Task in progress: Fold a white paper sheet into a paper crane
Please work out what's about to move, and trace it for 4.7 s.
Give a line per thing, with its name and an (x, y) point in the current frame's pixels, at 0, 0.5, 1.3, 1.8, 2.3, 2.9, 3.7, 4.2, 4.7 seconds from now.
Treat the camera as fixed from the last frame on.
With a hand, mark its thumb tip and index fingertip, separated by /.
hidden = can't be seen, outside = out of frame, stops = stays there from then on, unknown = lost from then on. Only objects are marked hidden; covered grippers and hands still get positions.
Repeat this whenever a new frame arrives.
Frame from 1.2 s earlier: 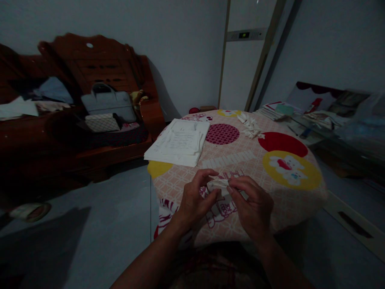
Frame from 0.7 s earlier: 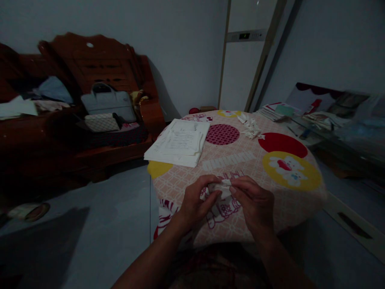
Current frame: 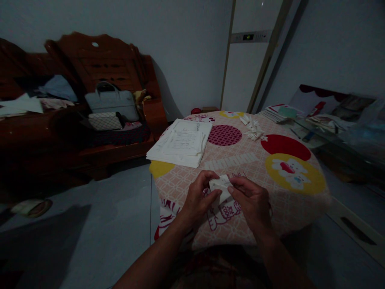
small folded white paper: (222, 186) (224, 183) (231, 181) (229, 184) (229, 185) (228, 188) (228, 189) (229, 189) (228, 193)
left hand: (221, 191)/(217, 180) (225, 187)/(214, 175) (221, 182)/(224, 175) (222, 182)/(221, 178) (222, 185)/(220, 185) stops
right hand: (230, 188)/(228, 181) (229, 192)/(228, 182) (239, 188)/(234, 181) (239, 188)/(232, 183) (236, 190)/(232, 185) (236, 192)/(231, 187) (234, 192)/(230, 186) (234, 192)/(231, 184) (234, 191)/(231, 190)

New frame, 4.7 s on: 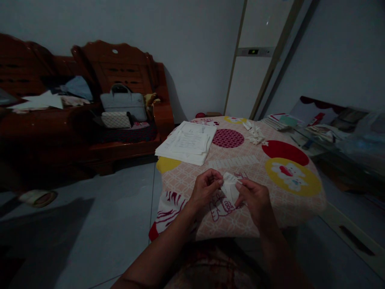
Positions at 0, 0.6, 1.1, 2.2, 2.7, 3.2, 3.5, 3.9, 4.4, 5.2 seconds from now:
left hand: (225, 181)/(222, 181) (227, 182)/(221, 181) (226, 186)/(222, 180) (224, 182)/(219, 177) (224, 183)/(222, 173) (229, 189)/(225, 174) (226, 185)/(221, 171) (227, 187)/(223, 174) (229, 187)/(228, 175) (231, 191)/(222, 166)
right hand: (236, 184)/(233, 185) (237, 184)/(235, 188) (239, 184)/(236, 186) (239, 187)/(236, 183) (240, 184)/(237, 182) (246, 180)/(236, 183) (237, 187)/(233, 186) (235, 187)/(235, 193) (236, 188)/(230, 184) (232, 189)/(233, 193)

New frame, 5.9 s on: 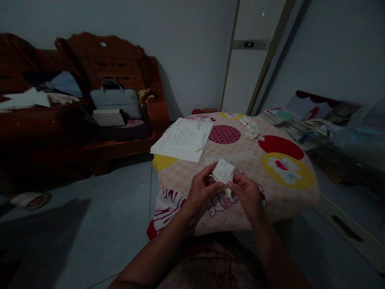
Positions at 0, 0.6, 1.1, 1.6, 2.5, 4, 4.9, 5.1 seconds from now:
small folded white paper: (224, 173) (222, 174) (223, 173) (223, 175) (232, 181) (229, 189) (230, 193) (229, 193)
left hand: (225, 185)/(218, 163) (221, 181)/(214, 161) (223, 182)/(217, 164) (222, 181)/(217, 164) (230, 197)/(224, 167) (218, 184)/(227, 173) (218, 194)/(226, 179) (219, 190)/(227, 180)
right hand: (229, 183)/(227, 178) (230, 183)/(226, 177) (228, 183)/(227, 176) (231, 181)/(226, 174) (232, 180)/(234, 175) (228, 192)/(229, 185) (233, 197)/(235, 182) (237, 199)/(234, 190)

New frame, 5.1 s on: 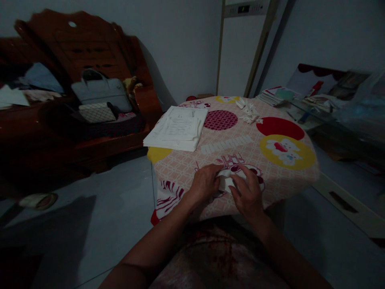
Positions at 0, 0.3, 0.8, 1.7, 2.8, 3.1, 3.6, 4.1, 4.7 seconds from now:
small folded white paper: (226, 180) (228, 179) (229, 177) (222, 173) (219, 175) stops
left hand: (216, 177)/(224, 167) (218, 176)/(226, 167) (221, 178)/(225, 167) (217, 167)/(220, 160) (214, 166)/(222, 166) (211, 164)/(222, 168) (222, 171)/(225, 177) (222, 171)/(229, 178) (212, 173)/(219, 175)
right hand: (234, 185)/(231, 176) (234, 185)/(229, 182) (228, 187)/(225, 181) (229, 186)/(225, 182) (228, 190)/(225, 182) (228, 191)/(225, 183) (228, 192)/(224, 185) (234, 196)/(228, 188) (228, 192)/(225, 189)

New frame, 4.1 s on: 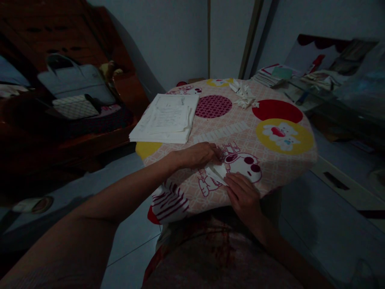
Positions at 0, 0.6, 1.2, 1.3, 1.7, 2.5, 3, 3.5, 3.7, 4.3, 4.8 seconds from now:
small folded white paper: (217, 172) (215, 169) (216, 170) (216, 170) (216, 169) (213, 168) (212, 167) (211, 166) (211, 165) (211, 166) (208, 163)
left hand: (216, 163)/(224, 169) (205, 166)/(213, 167) (210, 166)/(210, 170) (210, 167)/(210, 169) (210, 167)/(208, 166) (205, 157)/(209, 160) (204, 156)/(207, 156) (199, 152)/(201, 154) (201, 150)/(200, 153) (204, 153)/(200, 155) (218, 185)/(225, 166)
right hand: (230, 188)/(223, 180) (223, 184)/(220, 181) (223, 180)/(223, 188) (222, 180)/(223, 187) (222, 179)/(221, 183) (222, 180)/(218, 178) (222, 182)/(216, 181) (221, 182)/(213, 172) (220, 182)/(212, 174) (220, 183)/(211, 175) (219, 183)/(212, 177)

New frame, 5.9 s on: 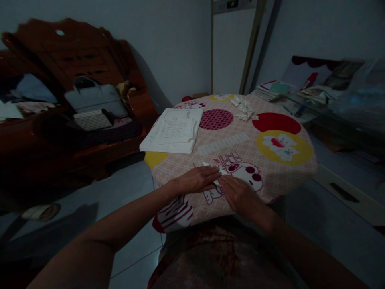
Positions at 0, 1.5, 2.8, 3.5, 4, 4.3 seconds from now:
small folded white paper: (218, 173) (225, 167) (221, 167) (227, 168) stops
left hand: (214, 186)/(221, 176) (216, 169)/(217, 164) (212, 177)/(220, 176) (222, 178)/(225, 167) (222, 179)/(228, 165) (222, 180)/(228, 165)
right hand: (228, 191)/(217, 182) (234, 164)/(237, 168) (237, 171)/(227, 169) (240, 168)/(231, 165) (245, 167)/(236, 168) (244, 167)/(237, 169)

